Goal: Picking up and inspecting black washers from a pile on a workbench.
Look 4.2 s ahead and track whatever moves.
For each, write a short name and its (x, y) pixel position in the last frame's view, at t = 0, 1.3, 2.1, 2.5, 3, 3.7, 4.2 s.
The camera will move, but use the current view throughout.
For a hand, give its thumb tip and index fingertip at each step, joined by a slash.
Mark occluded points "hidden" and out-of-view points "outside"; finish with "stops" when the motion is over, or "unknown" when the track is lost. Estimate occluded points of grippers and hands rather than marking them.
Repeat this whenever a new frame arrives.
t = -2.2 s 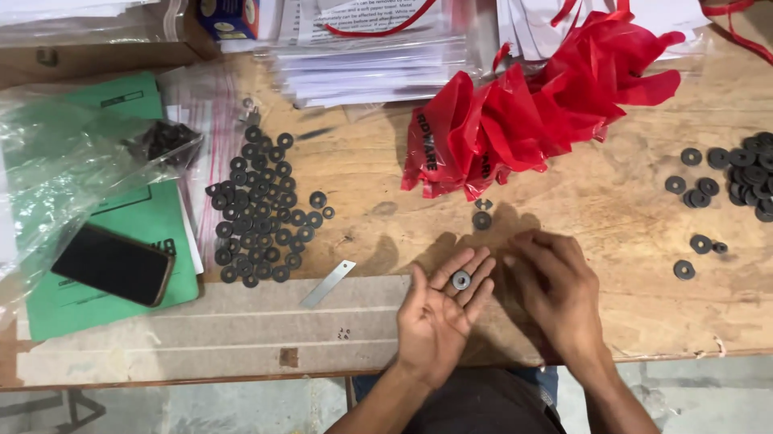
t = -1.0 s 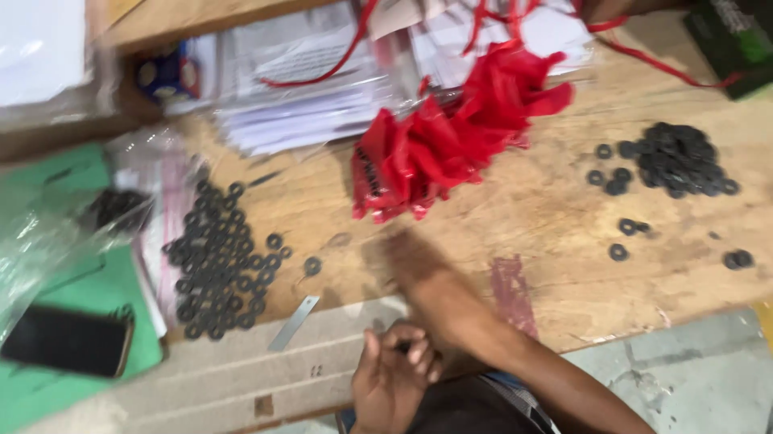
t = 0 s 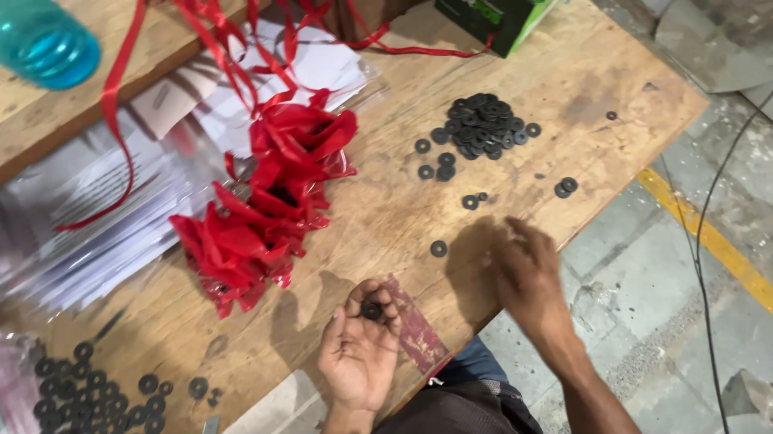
small handful of black washers: (371, 310) (363, 343) hidden hidden (376, 327) (388, 306) hidden
black washer: (562, 190) (469, 246) (328, 311) (211, 364) stops
left hand: (336, 310)/(372, 287) (341, 336)/(377, 337) outside/(413, 427) (355, 432)/(384, 410) (342, 327)/(381, 289) (356, 304)/(395, 268) (394, 378)/(426, 391)
right hand: (488, 267)/(490, 235) (481, 247)/(476, 239) (317, 331)/(305, 313) (349, 312)/(339, 299) (477, 229)/(478, 210) (496, 213)/(482, 199) (331, 334)/(307, 316)

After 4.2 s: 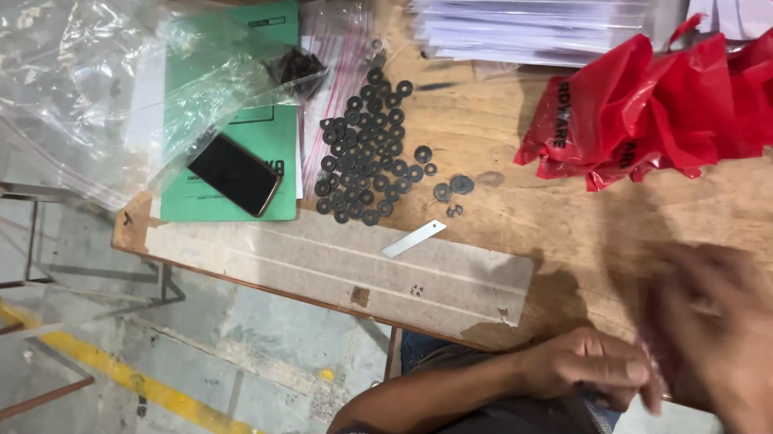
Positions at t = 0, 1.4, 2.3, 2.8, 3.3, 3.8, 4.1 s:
small handful of black washers: hidden hidden hidden (588, 309) (636, 296) stops
black washer: hidden (477, 217) (444, 185) stops
black washer: outside outside outside outside outside (715, 284) (589, 287)
left hand: (636, 367)/(646, 406) (604, 392)/(603, 424) (602, 391)/(597, 425) (570, 288)/(622, 294) (611, 267)/(674, 275) (611, 253)/(682, 269) (595, 243)/(672, 267)
right hand: (622, 275)/(621, 241) (485, 222)/(479, 205) (469, 214)/(461, 192) (715, 323)/(710, 299) outside outside (708, 309)/(717, 286)

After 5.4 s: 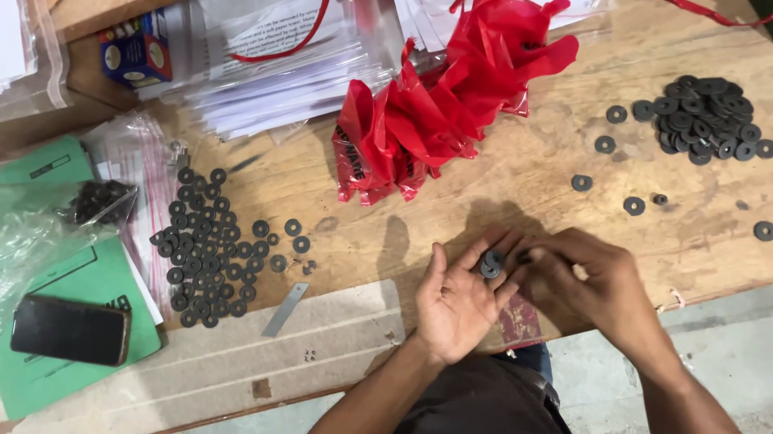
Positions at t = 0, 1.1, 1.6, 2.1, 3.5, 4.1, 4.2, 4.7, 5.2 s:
small handful of black washers: (489, 265) (489, 267) (491, 268) (487, 266) hidden hidden hidden hidden (517, 300)
black washer: (525, 257) (500, 266) (502, 268) (497, 265) hidden hidden hidden hidden hidden
shiny black washer: (616, 115) (613, 120) (582, 163) (555, 207) (316, 231) stops
black washer: (643, 110) (643, 110) (643, 110) (643, 110) hidden hidden hidden hidden (670, 119)
left hand: (433, 244)/(498, 229) (427, 246)/(496, 232) (432, 247)/(498, 232) (427, 244)/(495, 229) (540, 327)/(561, 325) (537, 316)/(548, 325) (536, 314)/(545, 323) (517, 308)/(537, 304) (526, 301)/(550, 287)
right hand: (545, 259)/(538, 243) (611, 125)/(620, 108) (605, 163)/(603, 144) (585, 202)/(579, 178) (407, 244)/(398, 232) (414, 244)/(381, 233) (411, 243)/(379, 231) (463, 271)/(422, 247) (680, 131)/(677, 110)

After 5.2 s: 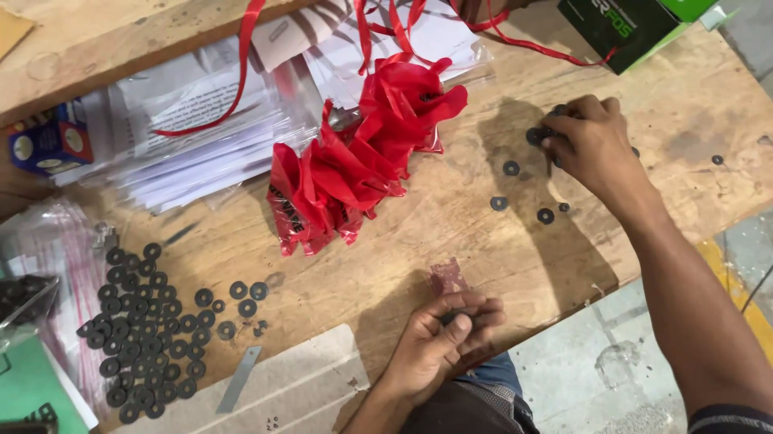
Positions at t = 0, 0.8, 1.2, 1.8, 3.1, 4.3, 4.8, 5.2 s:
small handful of black washers: (454, 317) (424, 293) (416, 293) (409, 304) (411, 295) (388, 292) (398, 292) (404, 295)
black washer: (536, 136) (424, 299) (418, 298) (405, 321) (419, 305) (392, 314) (397, 315) (405, 319)
black washer: hidden hidden hidden hidden (325, 286) (233, 313) stops
left hand: (461, 316)/(480, 298) (363, 282)/(417, 251) (354, 283)/(413, 248) (348, 286)/(410, 247) (374, 284)/(391, 274) (345, 288)/(371, 245) (344, 287)/(380, 244) (350, 287)/(389, 247)
right hand: (550, 144)/(543, 127) (453, 272)/(437, 254) (450, 312)/(428, 282) (434, 319)/(416, 292) (317, 292)/(310, 279) (417, 323)/(407, 305) (459, 282)/(452, 264) (543, 155)/(541, 139)

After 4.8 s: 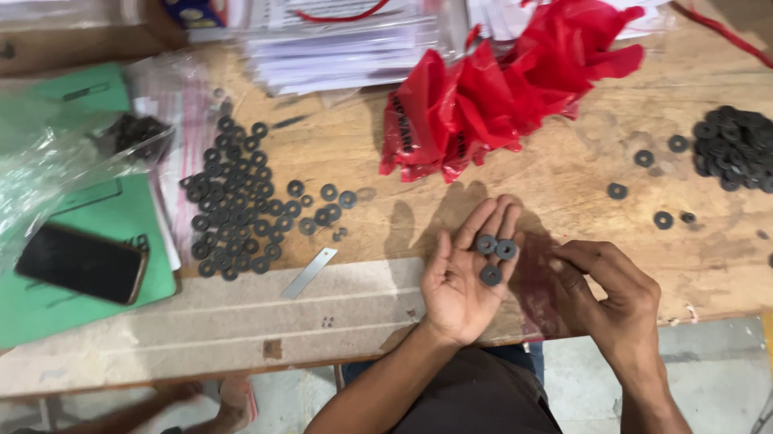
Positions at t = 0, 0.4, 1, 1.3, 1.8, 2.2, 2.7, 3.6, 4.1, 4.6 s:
black washer: (678, 143) (678, 143) (680, 132) (578, 206) (497, 231) (500, 232) (504, 235) stops
pile of black washers: (737, 147) (737, 147) (737, 147) (737, 147) (737, 147) (737, 147) (739, 124) outside outside outside
left hand: (441, 231)/(492, 202) (446, 233)/(498, 208) (447, 234)/(500, 210) (440, 233)/(496, 206) (441, 233)/(495, 206) (446, 233)/(500, 205) (449, 232)/(504, 208) stops
right hand: (557, 268)/(559, 247) (700, 168)/(706, 149) (680, 142)/(690, 142) (598, 211)/(594, 198) (572, 263)/(566, 237) (631, 234)/(628, 219) (687, 151)/(702, 120) (607, 194)/(653, 153) (610, 159)/(667, 115) (673, 121)/(674, 101)

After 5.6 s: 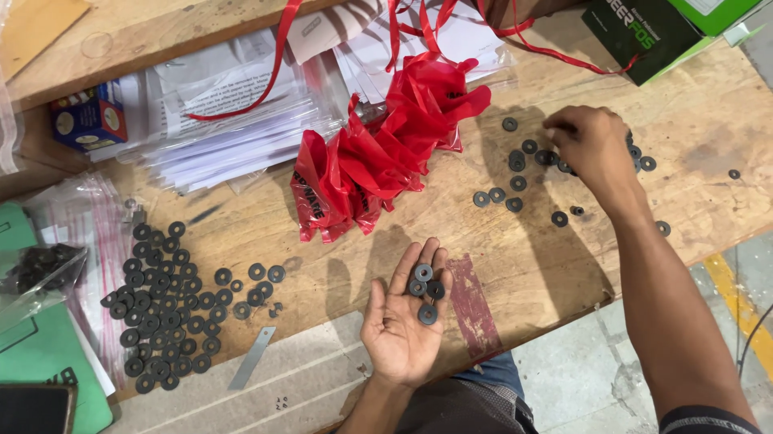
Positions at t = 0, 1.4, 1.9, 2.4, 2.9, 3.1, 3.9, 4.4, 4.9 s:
pile of black washers: (598, 153) (578, 137) (590, 132) (605, 129) (606, 127) (616, 129) (622, 133) (621, 130) (629, 130)
right hand: (555, 130)/(553, 118) (579, 128)/(575, 107) (591, 143)/(595, 110) (573, 137)/(580, 103) (573, 126)/(588, 89) (555, 141)/(572, 104) (495, 149)/(516, 106) (518, 144)/(535, 106) (533, 116)/(557, 78)

